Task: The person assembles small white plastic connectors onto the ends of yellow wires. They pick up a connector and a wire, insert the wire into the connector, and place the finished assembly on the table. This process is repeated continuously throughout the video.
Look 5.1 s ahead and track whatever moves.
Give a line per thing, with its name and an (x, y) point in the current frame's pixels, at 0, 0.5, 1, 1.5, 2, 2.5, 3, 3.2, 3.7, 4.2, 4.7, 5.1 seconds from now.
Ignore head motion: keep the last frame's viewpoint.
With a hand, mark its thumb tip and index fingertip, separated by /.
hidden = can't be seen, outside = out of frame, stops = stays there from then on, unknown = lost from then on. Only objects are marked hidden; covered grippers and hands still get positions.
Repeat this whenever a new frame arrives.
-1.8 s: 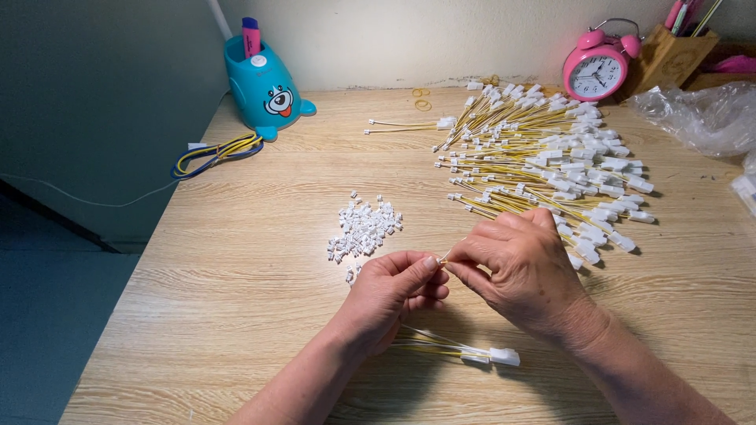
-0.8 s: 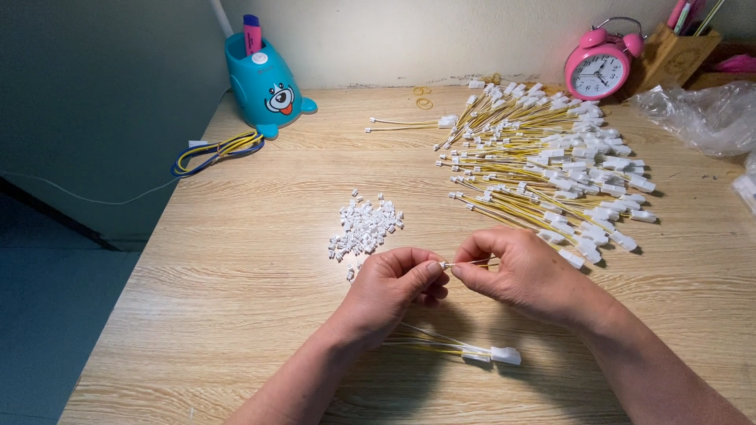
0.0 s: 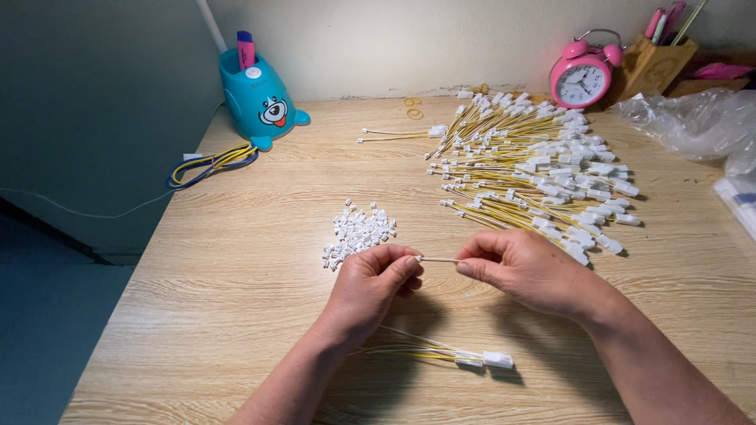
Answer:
yellow and white wire with white plugs: (463, 261) (515, 216) (515, 216) (515, 216) (515, 216) (515, 216) (515, 216) (515, 216) hidden hidden hidden hidden
yellow and white wire with white plug: (451, 348) (451, 348) (503, 297) (530, 228) (530, 218) (517, 231) (518, 228) (522, 231) (484, 230) (503, 232) stops
left hand: (416, 260)/(420, 257) (394, 239)/(387, 233) unknown
right hand: (461, 267)/(457, 272) (488, 318)/(481, 282) (510, 303)/(509, 297) (532, 232)/(534, 216) (539, 233)/(542, 218) (517, 246)/(518, 238) (525, 241)/(518, 239) (526, 243)/(521, 238) (467, 228)/(464, 230) (483, 233)/(479, 231) (481, 236)/(477, 237) (481, 234)/(477, 237)

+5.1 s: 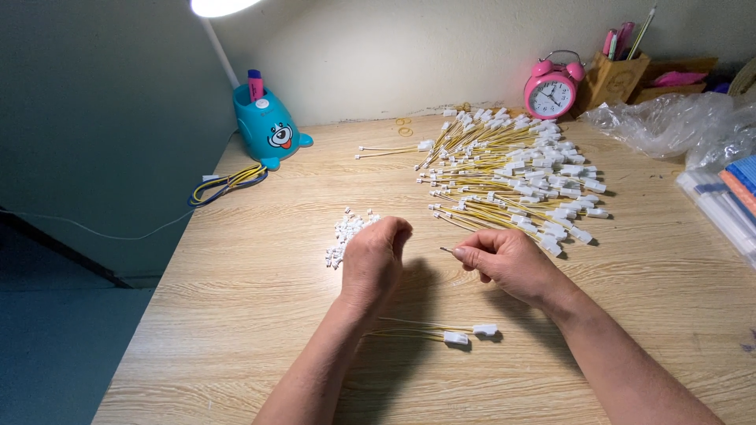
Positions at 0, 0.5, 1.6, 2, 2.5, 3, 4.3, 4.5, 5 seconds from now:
yellow and white wire with white plug: (458, 253) (463, 257) (461, 263) (464, 263) (468, 261) (469, 261) (481, 263) stops
left hand: (409, 232)/(406, 234) (447, 257)/(447, 255) (437, 247)/(440, 240) (439, 251)/(442, 244) (442, 252)/(444, 246) (445, 254)/(447, 247) (447, 254)/(448, 248) (448, 255)/(449, 252) (451, 258)/(453, 257)

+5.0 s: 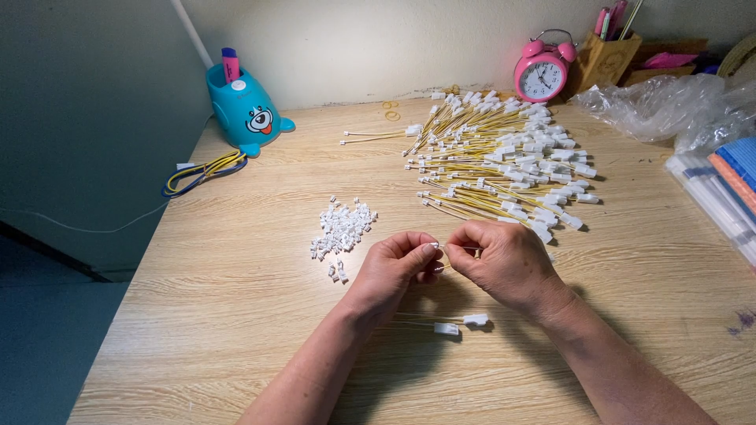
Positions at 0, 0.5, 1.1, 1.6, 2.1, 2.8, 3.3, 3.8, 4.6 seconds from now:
right hand: (450, 248)/(451, 252) (448, 250)/(446, 252) (441, 246)/(438, 241) (438, 247)/(440, 245) (442, 239)/(447, 242) (444, 238)/(452, 243) stops

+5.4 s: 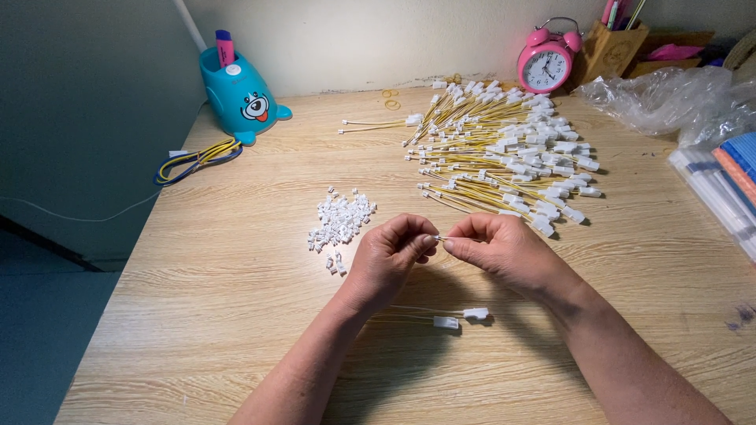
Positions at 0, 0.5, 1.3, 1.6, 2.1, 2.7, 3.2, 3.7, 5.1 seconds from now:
yellow and white wire with white plug: (465, 240) (465, 243) (450, 218) (450, 219) (468, 217) (477, 231) stops
yellow and white wire with white plug: (433, 312) (433, 312) (433, 312) (433, 312) (433, 312) (410, 320) (471, 270) (469, 276) (433, 281)
small white plastic connector: (437, 237) (439, 242) (391, 217) (394, 218) (408, 206) (425, 216) stops
left hand: (433, 235)/(435, 231) (434, 235)/(435, 233) (388, 217)/(390, 215) (389, 218)/(392, 218) (389, 218)/(389, 201) (412, 233)/(416, 221) (421, 255)/(425, 262) (427, 245)/(425, 242) (419, 274)/(422, 271)
right hand: (442, 247)/(441, 244) (442, 253)/(444, 250) (494, 202)/(493, 230) (494, 196)/(499, 229) (495, 192)/(498, 207) (474, 314)/(475, 309) (539, 268)/(533, 269) (526, 273)/(518, 269) (429, 271)/(428, 278)

